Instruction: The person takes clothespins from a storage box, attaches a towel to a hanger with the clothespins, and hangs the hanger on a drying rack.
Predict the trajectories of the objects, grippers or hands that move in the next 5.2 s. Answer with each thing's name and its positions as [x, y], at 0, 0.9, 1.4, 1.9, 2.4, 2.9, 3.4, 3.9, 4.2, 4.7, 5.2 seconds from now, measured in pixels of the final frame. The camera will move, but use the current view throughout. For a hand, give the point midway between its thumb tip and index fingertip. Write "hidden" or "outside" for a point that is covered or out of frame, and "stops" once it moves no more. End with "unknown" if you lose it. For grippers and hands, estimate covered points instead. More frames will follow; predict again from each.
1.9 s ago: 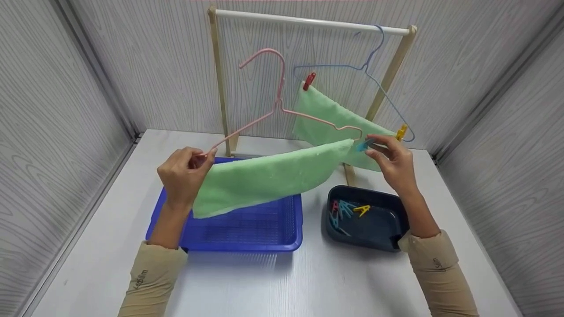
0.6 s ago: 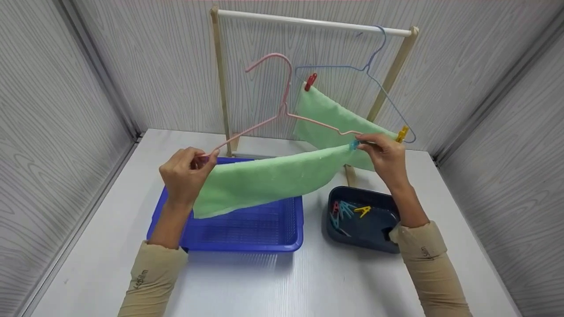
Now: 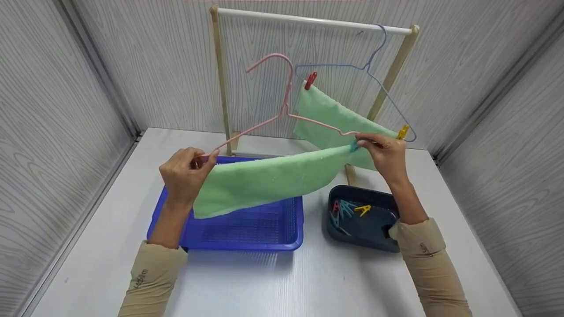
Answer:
right hand: [354, 135] [355, 135] [363, 144] [348, 175] [335, 198] [336, 206] [333, 210] [335, 205] [340, 207] [342, 213] [348, 218]

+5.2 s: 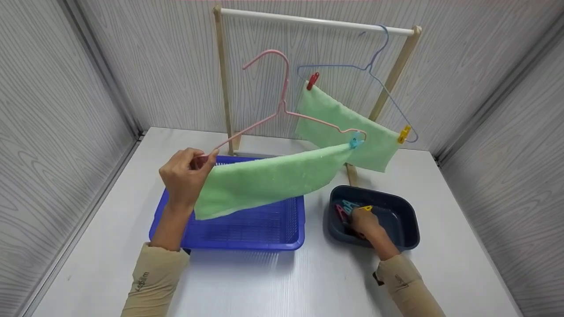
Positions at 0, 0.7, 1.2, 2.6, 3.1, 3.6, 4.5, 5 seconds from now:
pink wire hanger: [284, 110] [287, 110] [290, 107] [307, 107] stops
light green towel: [274, 178] [277, 178] [280, 176] [294, 178] stops
light blue clothespin: [356, 141] [359, 142] [363, 140] [377, 140] stops
light blue clothespin: hidden hidden hidden hidden [364, 199] [356, 192] [344, 184] [335, 183]
left hand: [206, 151] [209, 149] [212, 148] [229, 148] stops
right hand: [349, 218] [360, 213] [362, 213] [364, 204] [358, 195] [353, 187] [340, 179] [332, 177]

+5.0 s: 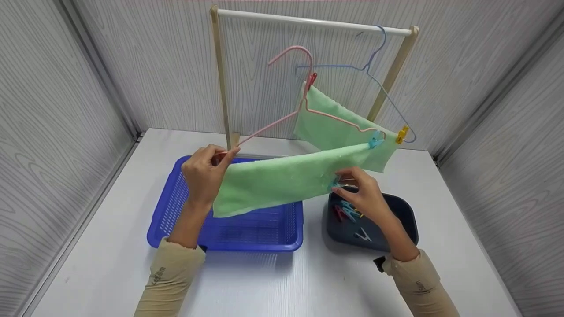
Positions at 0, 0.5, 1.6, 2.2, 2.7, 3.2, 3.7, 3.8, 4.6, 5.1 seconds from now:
pink wire hanger: [305, 107] [305, 107] [306, 106] [307, 106] [309, 105] [313, 107] stops
light green towel: [293, 178] [293, 178] [293, 177] [291, 181] [288, 186] [290, 188] [317, 172] [318, 171] [309, 175] [307, 176]
light blue clothespin: [375, 140] [375, 139] [377, 139] [378, 139] [380, 139] [381, 140] [381, 140] [381, 140] [382, 139] [387, 139]
light blue clothespin: [333, 183] [326, 181] [311, 177] [300, 174] [282, 169] [268, 168] [257, 166] [253, 166] [238, 166] [236, 167]
right hand: [331, 177] [324, 175] [310, 173] [300, 169] [283, 165] [271, 164] [260, 162] [256, 162] [238, 164] [235, 165]

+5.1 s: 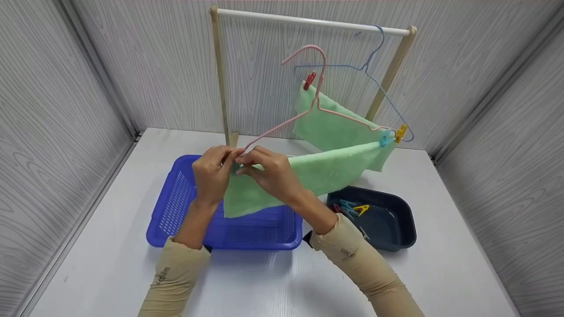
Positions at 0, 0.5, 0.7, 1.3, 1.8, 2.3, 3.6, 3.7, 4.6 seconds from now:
light green towel: [307, 174] [308, 176] [310, 175] [294, 184] [298, 182] stops
light blue clothespin: [386, 138] [384, 143] [384, 143] [381, 145] [386, 145] [379, 147] [381, 151] [382, 151] [387, 156]
left hand: [237, 149] [235, 150] [236, 151] [234, 151] [234, 151] [233, 152] [229, 149] [230, 149] [218, 148]
right hand: [235, 164] [235, 165] [243, 163] [282, 155] [345, 142] [389, 139] [387, 140] [387, 140] [392, 146]

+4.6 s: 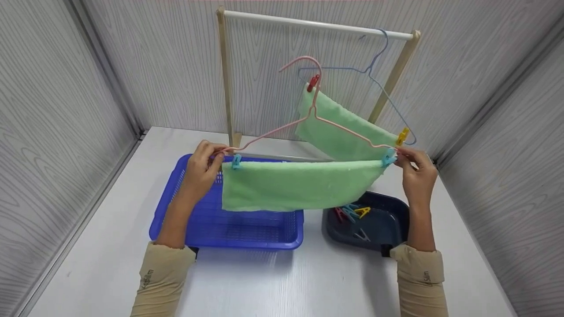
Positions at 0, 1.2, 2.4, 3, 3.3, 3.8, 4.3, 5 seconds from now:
pink wire hanger: [314, 115] [314, 101] [324, 68] [328, 65] [323, 63] [320, 66] [321, 70] [321, 71]
light green towel: [301, 185] [305, 175] [312, 147] [316, 143] [315, 142] stops
light blue clothespin: [389, 158] [391, 156] [392, 135] [395, 128] [393, 124] [387, 125] [381, 135] [373, 137]
light blue clothespin: [236, 161] [239, 140] [250, 100] [253, 94] [253, 96] [250, 98] [254, 97] [266, 91]
left hand: [222, 147] [211, 130] [229, 97] [234, 92] [234, 94] [233, 97] [239, 98] [245, 106]
right hand: [394, 148] [398, 148] [403, 129] [406, 120] [404, 115] [397, 115] [387, 126] [381, 129]

